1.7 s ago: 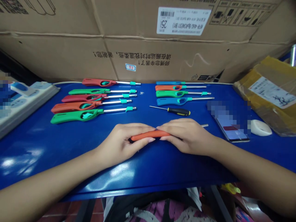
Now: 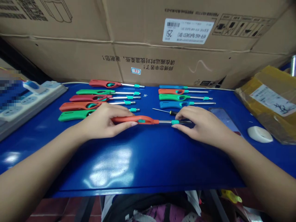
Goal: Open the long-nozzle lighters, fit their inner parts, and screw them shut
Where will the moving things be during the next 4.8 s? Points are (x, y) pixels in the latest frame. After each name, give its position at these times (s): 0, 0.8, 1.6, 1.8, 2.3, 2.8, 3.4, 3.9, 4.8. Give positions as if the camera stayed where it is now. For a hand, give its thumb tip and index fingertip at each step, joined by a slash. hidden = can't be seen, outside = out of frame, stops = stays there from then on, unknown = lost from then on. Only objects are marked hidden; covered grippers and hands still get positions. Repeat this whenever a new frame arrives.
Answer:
orange long-nozzle lighter: (143, 120) (153, 130) (158, 131) (158, 128) (160, 128) (162, 128) (164, 131) (165, 130) (164, 134)
black and yellow screwdriver: (171, 113) (171, 113) (171, 113) (171, 113) (171, 113) (171, 113) (171, 113) (175, 114) (159, 106)
left hand: (136, 125)/(135, 123) (147, 134)/(144, 136) (151, 130)/(152, 136) (151, 131)/(153, 128) (149, 134)/(156, 127) (149, 132)/(153, 122) (153, 136)/(153, 131) (148, 136)/(151, 129) (142, 144)/(150, 134)
right hand: (174, 126)/(176, 122) (169, 133)/(168, 133) (166, 136)/(161, 131) (167, 130)/(166, 129) (167, 133)/(169, 133) (166, 137)/(166, 129) (164, 131)/(160, 121) (179, 117)/(178, 116) (161, 108)/(165, 109)

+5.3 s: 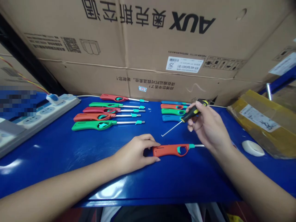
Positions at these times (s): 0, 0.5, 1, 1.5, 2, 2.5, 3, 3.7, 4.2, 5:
black and yellow screwdriver: (187, 117) (180, 124) (179, 125) (179, 126) (180, 127) (176, 125) (172, 133) (171, 135) (173, 129) (179, 132)
tiny silver screw: (162, 136) (157, 141) (156, 142) (156, 143) (155, 143) (154, 146) (153, 148) (154, 148) hidden hidden
left hand: (160, 160)/(164, 147) (159, 147)/(161, 139) (158, 145)/(159, 145) (157, 145)/(158, 146) (155, 145)/(156, 147) (162, 161)/(161, 140) (156, 157)/(162, 145) (156, 157)/(162, 146) stops
right hand: (194, 102)/(191, 108) (188, 111)/(183, 118) (186, 112)/(183, 119) (187, 112)/(183, 119) (188, 117)/(185, 119) (177, 114)/(176, 117) (177, 124)/(175, 127) (174, 129)/(171, 130) (170, 129)/(171, 109) (168, 135)/(172, 127)

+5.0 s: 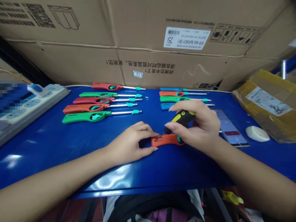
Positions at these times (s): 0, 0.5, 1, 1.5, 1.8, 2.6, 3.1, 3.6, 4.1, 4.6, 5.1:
orange long-nozzle lighter: (172, 140) (172, 140) (172, 140) (161, 141) (171, 140) (163, 142) (170, 141) (167, 140) (158, 142) (175, 136) (171, 139)
black and yellow screwdriver: (178, 120) (176, 126) (173, 127) (178, 135) (174, 127) (174, 130) (174, 127) (171, 125) (168, 135) (176, 133) (177, 125)
right hand: (166, 124)/(169, 114) (174, 126)/(165, 108) (176, 131)/(162, 112) (169, 140)/(164, 129) (175, 132)/(165, 118) (169, 138)/(161, 119) (172, 132)/(164, 116) (176, 130)/(161, 113) (172, 141)/(156, 127) (170, 143)/(162, 122) (180, 130)/(163, 111)

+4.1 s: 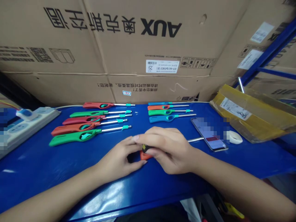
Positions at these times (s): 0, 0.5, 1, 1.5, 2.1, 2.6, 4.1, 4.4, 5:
orange long-nozzle lighter: (146, 155) (161, 147) (158, 151) (158, 152) (161, 150) (151, 154) (161, 151) (160, 152) (153, 151)
black and yellow screwdriver: (145, 147) (152, 145) (152, 138) (152, 138) (151, 136) (150, 141) (150, 139) (148, 141) (164, 123)
left hand: (145, 160)/(149, 153) (145, 159)/(148, 153) (146, 160)/(149, 152) (145, 160)/(150, 151) (145, 160)/(149, 151) (146, 160)/(150, 152) (148, 163)/(150, 152) (147, 162)/(150, 152) (135, 162)/(139, 153)
right hand: (149, 152)/(135, 142) (146, 154)/(141, 137) (155, 142)/(140, 128) (150, 142)/(140, 130) (155, 137)/(141, 125) (146, 148)/(139, 134) (153, 137)/(145, 133) (147, 148)/(143, 138) (162, 128)/(164, 122)

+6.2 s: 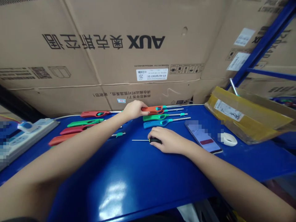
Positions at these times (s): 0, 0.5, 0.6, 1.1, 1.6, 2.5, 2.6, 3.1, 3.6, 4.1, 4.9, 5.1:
black and yellow screwdriver: (151, 140) (152, 140) (152, 140) (152, 139) (152, 140) (155, 132) (155, 132) (146, 131) stops
green long-nozzle lighter: (116, 135) (116, 135) (116, 135) (116, 135) (116, 135) (65, 146) (65, 145) (116, 156) (114, 157) (142, 157) stops
green lighter cover half: hidden hidden hidden hidden hidden hidden hidden hidden hidden hidden (140, 154) (139, 147)
right hand: (152, 143)/(151, 143) (152, 143)/(150, 143) (152, 143)/(150, 142) (153, 143)/(150, 142) (153, 143)/(150, 142) (157, 135)/(157, 134) (157, 135)/(156, 134) (145, 155)/(143, 147) (147, 164)/(148, 157) (147, 165)/(151, 155) (148, 156)/(149, 155) (148, 146)/(149, 150)

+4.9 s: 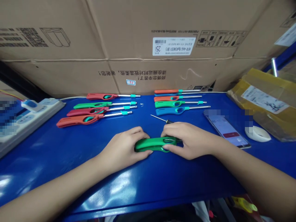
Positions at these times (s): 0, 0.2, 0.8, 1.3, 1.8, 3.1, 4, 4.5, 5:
green long-nozzle lighter: (157, 146) (158, 145) (160, 144) (162, 144) (158, 145) (158, 143) (159, 138) (154, 131) (155, 129)
green lighter cover half: (155, 142) (153, 135) (154, 132) (155, 133) (155, 130) (151, 127) (153, 113) (154, 157) (157, 156)
clear lighter gas tank: hidden (147, 144) (149, 143) (151, 142) (149, 137) (148, 136) (148, 132) (145, 125) (143, 125)
left hand: (150, 150)/(150, 143) (151, 151)/(150, 134) (151, 147)/(150, 142) (150, 146)/(153, 143) (147, 140)/(151, 137) (150, 152)/(153, 144) (148, 145)/(150, 136) (145, 137)/(147, 129) (153, 167)/(152, 151)
right hand: (165, 146)/(165, 144) (164, 135)/(164, 139) (162, 132)/(160, 131) (165, 129)/(164, 129) (161, 140)/(164, 140) (165, 129)/(161, 131) (174, 116)/(174, 116) (165, 141)/(167, 141) (163, 133)/(160, 133)

